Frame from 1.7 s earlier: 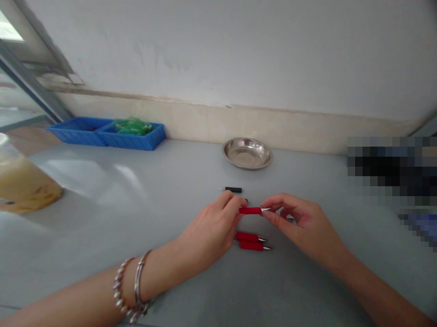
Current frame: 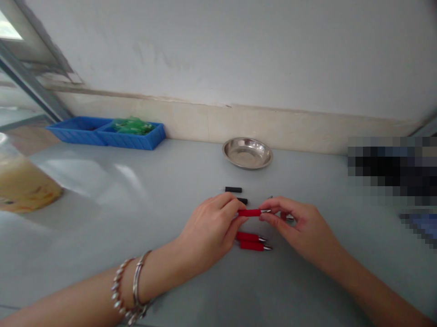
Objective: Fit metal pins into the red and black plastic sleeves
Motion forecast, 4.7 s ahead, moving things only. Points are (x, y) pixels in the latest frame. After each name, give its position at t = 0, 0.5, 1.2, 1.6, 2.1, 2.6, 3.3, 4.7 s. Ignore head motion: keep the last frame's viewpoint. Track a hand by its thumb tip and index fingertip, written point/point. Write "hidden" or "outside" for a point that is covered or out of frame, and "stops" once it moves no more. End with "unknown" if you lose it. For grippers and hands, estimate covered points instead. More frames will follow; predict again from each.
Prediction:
red sleeve with metal tip: (251, 213) (250, 213) (251, 213) (251, 217) (250, 219) (250, 220) (250, 222) (251, 224)
left hand: (244, 216)/(245, 218) (244, 216)/(243, 219) (244, 217)/(244, 218) (244, 222)/(243, 224) (242, 224)/(240, 227) (243, 226)/(240, 229) (244, 228)/(240, 232) (245, 230)/(241, 233)
right hand: (264, 214)/(258, 214) (262, 214)/(258, 217) (262, 217)/(257, 214) (263, 218)/(257, 216) (261, 219)/(255, 219) (260, 220)/(256, 222) (260, 223)/(254, 226) (260, 223)/(253, 227)

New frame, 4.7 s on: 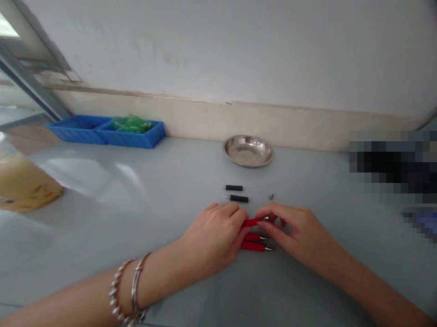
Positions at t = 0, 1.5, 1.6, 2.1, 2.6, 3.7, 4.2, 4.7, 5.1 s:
red sleeve with metal tip: (252, 223) (252, 227) (253, 227) (252, 226) (254, 215) stops
left hand: (246, 228)/(243, 232) (247, 236)/(242, 237) (247, 237)/(242, 238) (247, 232)/(243, 234) (248, 219)/(247, 223) (244, 216)/(249, 214) (241, 219)/(248, 221) (243, 217)/(248, 220) (245, 217)/(249, 219)
right hand: (261, 222)/(254, 226) (259, 227)/(253, 233) (259, 226)/(254, 233) (259, 227)/(254, 232) (264, 215)/(261, 214) (263, 216)/(264, 226) (264, 215)/(268, 217) (262, 219)/(267, 217) (263, 216)/(267, 221)

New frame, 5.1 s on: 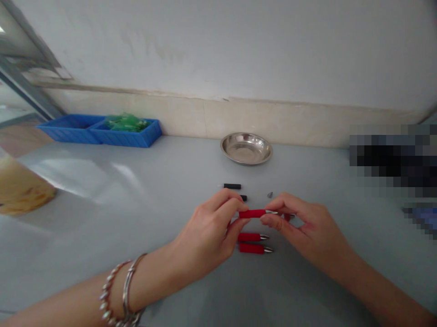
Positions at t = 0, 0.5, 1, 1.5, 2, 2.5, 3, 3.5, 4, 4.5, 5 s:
red sleeve with metal tip: (254, 213) (253, 214) (253, 214) (252, 216) (250, 229) (251, 217) (252, 216) (252, 215) (252, 215) (250, 215) (248, 214)
left hand: (244, 217)/(248, 218) (244, 218)/(246, 220) (243, 217)/(246, 223) (240, 220)/(243, 225) (235, 234)/(243, 236) (243, 221)/(244, 225) (243, 222)/(244, 225) (241, 220)/(242, 224) (242, 220)/(242, 224) (242, 221)/(244, 220) (241, 221)/(241, 217)
right hand: (262, 215)/(266, 220) (261, 217)/(264, 224) (262, 218)/(262, 220) (261, 218)/(264, 220) (257, 221)/(260, 233) (258, 223)/(257, 223) (260, 217)/(264, 220) (260, 219)/(266, 219) (259, 220)/(262, 214) (260, 217)/(262, 221) (269, 200)/(269, 203)

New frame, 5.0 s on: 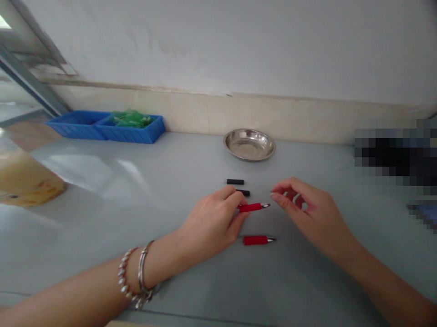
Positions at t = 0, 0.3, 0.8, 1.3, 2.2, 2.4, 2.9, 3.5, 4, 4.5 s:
red sleeve with metal tip: (256, 240) (256, 240) (253, 237) (246, 211) (245, 206) stops
black plastic sleeve: (243, 193) (243, 193) (243, 193) (243, 193) (243, 193) (243, 195) (245, 186) (261, 194) stops
conical metal tip: hidden (292, 211) (292, 211) (292, 211) (292, 209) (293, 210) (291, 199) (277, 193) stops
left hand: (244, 214)/(244, 211) (248, 216)/(246, 209) (257, 247)/(258, 222) (248, 215)/(250, 212) (242, 200)/(243, 195) (232, 191)/(234, 188) (231, 189)/(231, 188) (244, 199)/(243, 200) stops
right hand: (272, 194)/(272, 197) (278, 190)/(277, 194) (297, 175)/(296, 179) (291, 178)/(291, 181) (294, 209)/(291, 212) (298, 212)/(292, 215) (293, 205)/(289, 202) (277, 195)/(279, 193) (273, 200)/(273, 194) (275, 194)/(274, 201)

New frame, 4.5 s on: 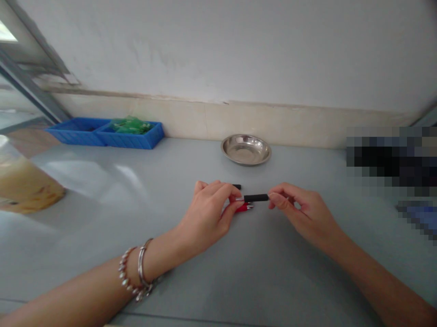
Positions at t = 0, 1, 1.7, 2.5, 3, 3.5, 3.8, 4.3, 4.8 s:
black plastic sleeve: (256, 198) (255, 194) (238, 189) (251, 190) stops
black plastic sleeve: (237, 186) (237, 186) (237, 186) (237, 182) (256, 190) (257, 194) (260, 193) (260, 191) (261, 195)
conical metal tip: (270, 197) (269, 197) (249, 190) (251, 192) hidden hidden hidden hidden hidden
conical metal tip: (269, 194) (269, 194) (269, 191) (276, 182) (264, 190) (265, 194) (269, 195) (268, 192) (269, 196)
left hand: (240, 201)/(239, 204) (238, 198)/(237, 200) (223, 192)/(225, 190) (226, 184)/(225, 185) (240, 194)/(239, 194) (239, 195)/(240, 198) (242, 196)/(241, 198) stops
right hand: (268, 196)/(268, 204) (272, 191)/(278, 220) (270, 194)/(267, 194) (276, 184)/(274, 182) (263, 194)/(263, 191) (264, 197)/(260, 193) (262, 199)/(261, 194) (263, 197)/(264, 189) (265, 198)/(262, 202)

